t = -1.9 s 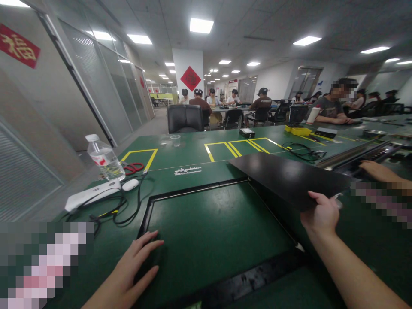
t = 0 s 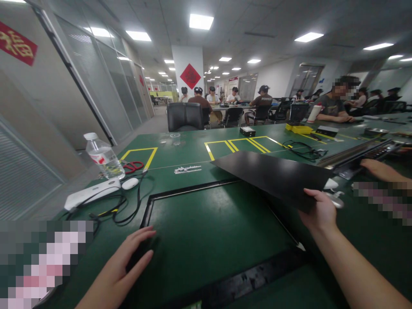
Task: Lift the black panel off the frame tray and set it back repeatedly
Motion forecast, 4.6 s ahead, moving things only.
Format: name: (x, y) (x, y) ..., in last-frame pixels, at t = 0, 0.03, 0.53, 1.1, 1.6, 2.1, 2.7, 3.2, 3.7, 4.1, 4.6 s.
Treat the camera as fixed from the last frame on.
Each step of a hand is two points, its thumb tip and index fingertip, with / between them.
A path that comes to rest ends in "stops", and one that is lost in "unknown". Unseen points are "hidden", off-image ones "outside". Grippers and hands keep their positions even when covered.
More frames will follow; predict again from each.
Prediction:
black flat panel: (276, 175) (270, 175) (219, 215) (192, 225) (193, 227) (195, 230) (200, 233) stops
left hand: (149, 251)/(155, 235) (147, 247)/(153, 232) (119, 233)/(137, 223) (117, 250)/(102, 225) (124, 234)/(115, 217) unknown
right hand: (303, 190)/(308, 188) (303, 190)/(306, 188) (298, 201)/(284, 187) (273, 206)/(263, 198) (274, 202)/(272, 194) (274, 204)/(273, 195) (273, 204)/(272, 198) (275, 204)/(272, 200) (276, 205)/(271, 202) (275, 205)/(271, 205) (273, 207)/(270, 208)

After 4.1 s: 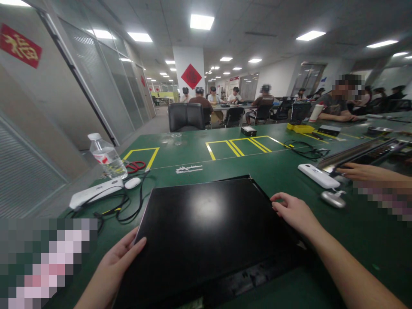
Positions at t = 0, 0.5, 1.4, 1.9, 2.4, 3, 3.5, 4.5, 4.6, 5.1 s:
left hand: (153, 242)/(149, 221) (151, 238)/(143, 220) (144, 232)/(145, 224) (148, 240)/(150, 231) (149, 242)/(150, 234) (147, 242)/(148, 233) (147, 244)/(148, 236) (144, 247)/(145, 241) (146, 249)/(147, 241) outside/(165, 280)
right hand: (275, 204)/(271, 204) (273, 205)/(270, 206) (273, 205)/(270, 207) (273, 205)/(270, 207) (273, 205)/(270, 207) (272, 204)/(269, 207) (272, 205)/(269, 207) (270, 205)/(268, 207) (270, 205)/(268, 207) (267, 206)/(267, 208)

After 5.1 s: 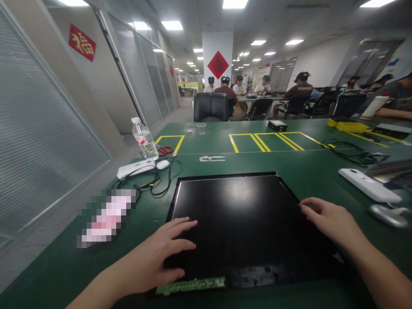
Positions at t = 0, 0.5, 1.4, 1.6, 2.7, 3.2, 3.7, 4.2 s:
black flat panel: (237, 216) (238, 216) (238, 215) (235, 216) (233, 219) (227, 216) (226, 217) (230, 215)
left hand: (176, 274)/(197, 250) (170, 277)/(195, 269) (174, 271)/(195, 264) (177, 239)/(188, 230) (173, 219)/(170, 226) unknown
right hand: (301, 206)/(299, 208) (300, 206)/(299, 208) (302, 205)/(300, 208) (305, 203)/(301, 205) (309, 209)/(310, 214) stops

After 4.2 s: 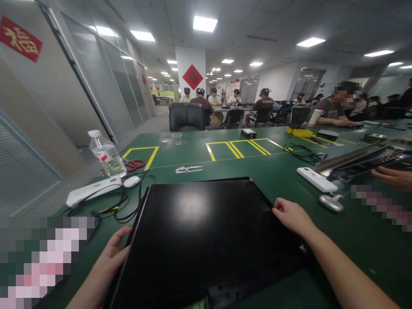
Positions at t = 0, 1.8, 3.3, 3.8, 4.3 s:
black flat panel: (203, 230) (202, 225) hidden hidden (297, 179)
left hand: (143, 243)/(131, 229) (130, 249)/(134, 220) outside/(170, 262) outside/(181, 269) outside/(178, 268)
right hand: (275, 209)/(278, 213) (270, 204)/(270, 205) unknown

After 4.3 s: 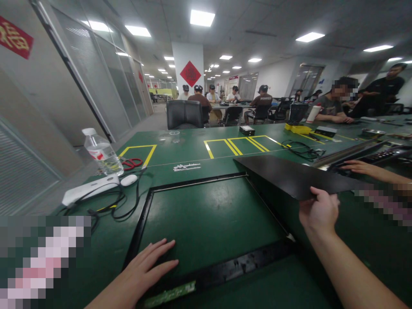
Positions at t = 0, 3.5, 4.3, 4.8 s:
black flat panel: (294, 175) (195, 219) (177, 222) (198, 221)
left hand: outside/(174, 265) (120, 244)/(117, 223) unknown
right hand: (309, 189)/(323, 188) (273, 197)/(270, 190) (270, 197)/(265, 194) (270, 193)/(269, 193)

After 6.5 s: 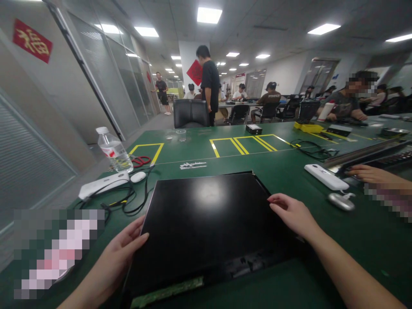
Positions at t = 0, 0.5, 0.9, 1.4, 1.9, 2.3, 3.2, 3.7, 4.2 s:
left hand: (153, 234)/(151, 211) (154, 235)/(153, 214) (155, 234)/(154, 215) (154, 234)/(154, 216) (155, 235)/(151, 213) (149, 235)/(149, 216) (150, 239)/(153, 226) (150, 241)/(153, 224) (147, 281)/(168, 260)

